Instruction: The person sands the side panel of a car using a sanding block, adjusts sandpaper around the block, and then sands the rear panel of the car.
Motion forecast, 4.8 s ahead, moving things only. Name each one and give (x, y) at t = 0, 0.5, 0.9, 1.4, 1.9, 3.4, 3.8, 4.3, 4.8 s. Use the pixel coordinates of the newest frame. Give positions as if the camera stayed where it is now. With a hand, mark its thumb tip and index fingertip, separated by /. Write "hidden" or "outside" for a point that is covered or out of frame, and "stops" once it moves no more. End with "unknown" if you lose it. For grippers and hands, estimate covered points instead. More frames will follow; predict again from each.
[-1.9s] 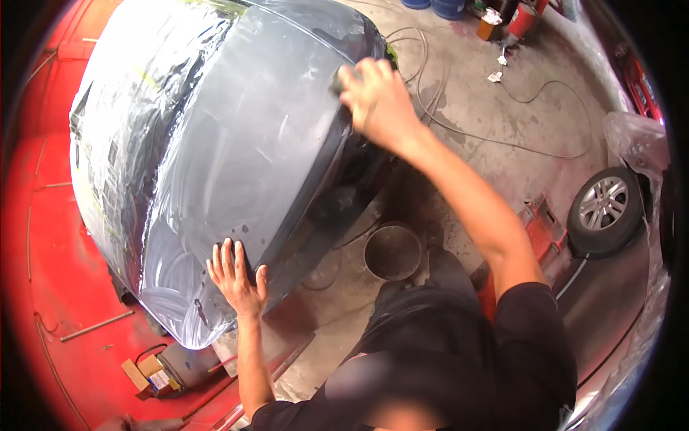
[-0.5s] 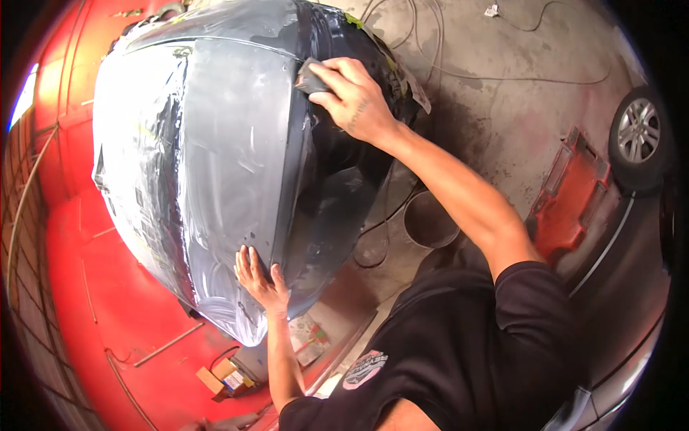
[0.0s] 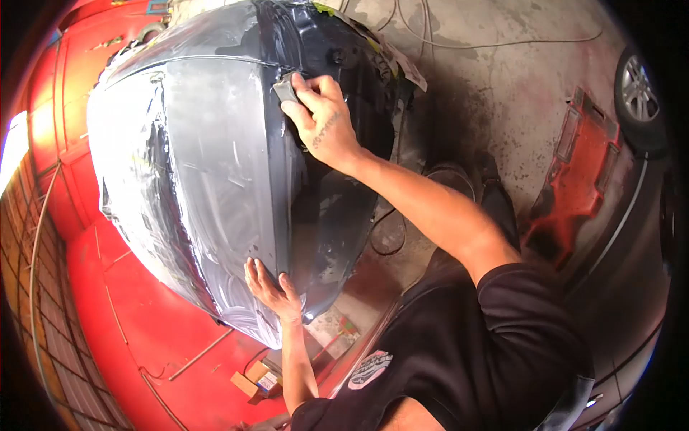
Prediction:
grey sanding block wrapped in sandpaper: (286, 89) (289, 115) (295, 105) (294, 113) (371, 299) (381, 315) (470, 313) (419, 320) (469, 322)
left hand: (283, 273)/(256, 260) (283, 273)/(255, 259) (284, 273)/(256, 259) (282, 271)/(257, 259) (314, 323)/(298, 322) (382, 316)/(383, 314) (464, 311)/(467, 314) (415, 321)/(417, 322) (460, 323)/(465, 324)
right hand: (286, 111)/(293, 84) (285, 124)/(294, 104) (297, 128)/(303, 97) (294, 133)/(301, 105) (351, 290)/(343, 275) (279, 334)/(271, 335) stops

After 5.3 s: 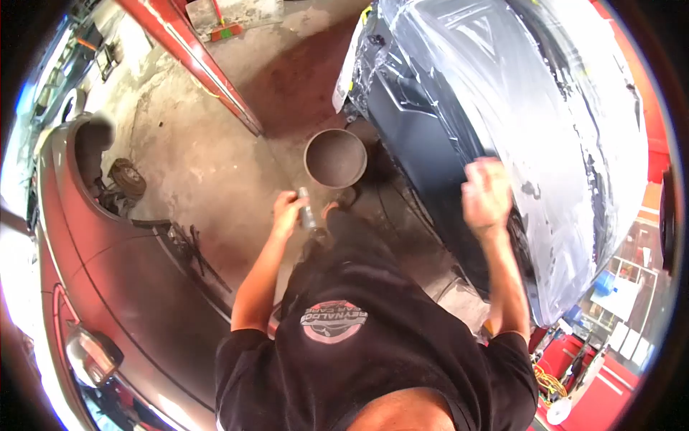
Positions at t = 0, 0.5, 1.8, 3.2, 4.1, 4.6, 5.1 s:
grey sanding block wrapped in sandpaper: (307, 209) (341, 167) (361, 235) hidden (430, 182) (429, 166) (449, 119)
left hand: (307, 201)/(299, 198) (339, 162)/(332, 156) (293, 268)/(303, 259) (330, 133)/(336, 126) stops
right hand: (465, 184)/(466, 166) (349, 167)/(350, 155) (357, 228)/(360, 232) (337, 159)/(339, 160) (425, 177)/(430, 175) (421, 168)/(426, 164) (450, 139)/(439, 115)

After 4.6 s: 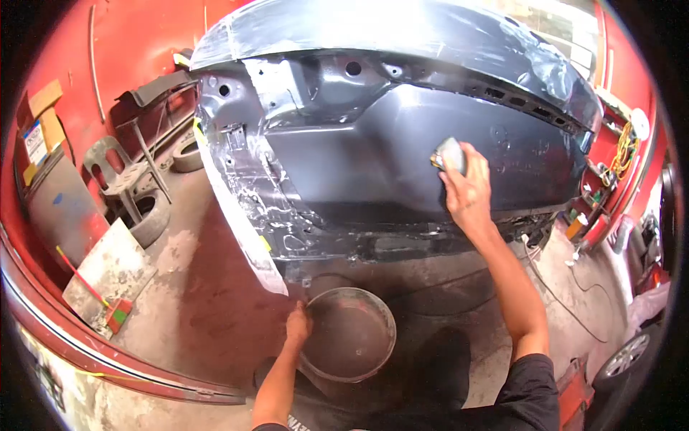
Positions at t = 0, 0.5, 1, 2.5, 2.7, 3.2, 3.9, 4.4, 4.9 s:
grey sanding block wrapped in sandpaper: (450, 157) (410, 29) (332, 27) (233, 44) (239, 48) (234, 32) outside hidden hidden
round bucket of water: (347, 334) (344, 336) (339, 336) (329, 337) stops
right hand: (446, 175)/(446, 159) (434, 62)/(399, 27) (357, 48)/(315, 30) (247, 53)/(225, 43) (257, 58)/(230, 49) (267, 43)/(236, 36) (277, 13)/(265, 3) (243, 18)/(244, 7) (210, 34)/(221, 17)

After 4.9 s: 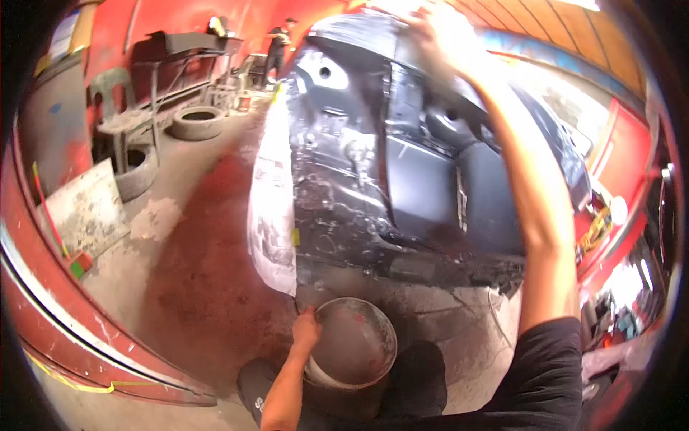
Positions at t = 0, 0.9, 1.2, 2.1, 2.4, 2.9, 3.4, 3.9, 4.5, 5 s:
grey sanding block wrapped in sandpaper: hidden (520, 106) (510, 98) (459, 101) (546, 142) (552, 171) (563, 207) (592, 187) (591, 191) (585, 173)
round bucket of water: (350, 343) (350, 344) (349, 344) (345, 344) (346, 344) (339, 341) (335, 342) (330, 343) stops
left hand: (317, 319)/(314, 311) (315, 319)/(312, 312) (313, 319)/(311, 309) (311, 320)/(309, 311) (313, 318)/(311, 309) (314, 311)/(306, 310) (316, 311)/(304, 309) (312, 309)/(298, 314) (310, 306)/(302, 318) (308, 313)/(300, 310)
right hand: (416, 33)/(420, 24) (502, 121)/(508, 98) (503, 112)/(505, 96) (462, 128)/(464, 109) (534, 152)/(543, 140) (539, 179)/(551, 170) (554, 211)/(566, 203) (587, 192)/(592, 188) (588, 189)/(593, 182) (581, 177)/(590, 170)

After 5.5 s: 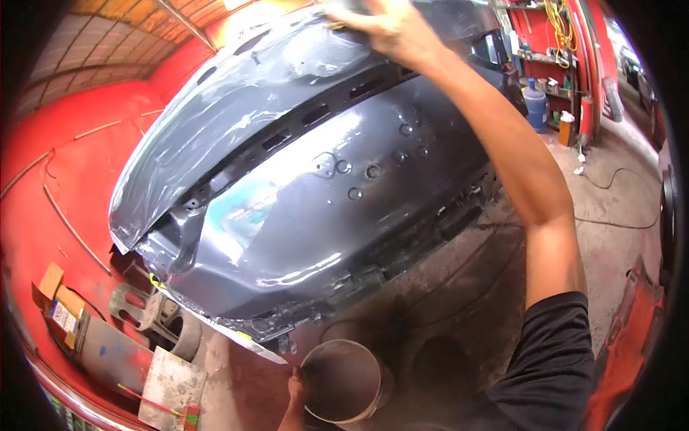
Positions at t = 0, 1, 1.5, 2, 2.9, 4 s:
grey sanding block wrapped in sandpaper: (344, 13) (279, 29) (312, 20) (393, 14) (399, 47) (430, 18)
right hand: (347, 25)/(324, 8) (300, 42)/(276, 26) (316, 29)/(307, 5) (382, 21)/(368, 2) (409, 67)/(389, 50) (420, 31)/(409, 17)

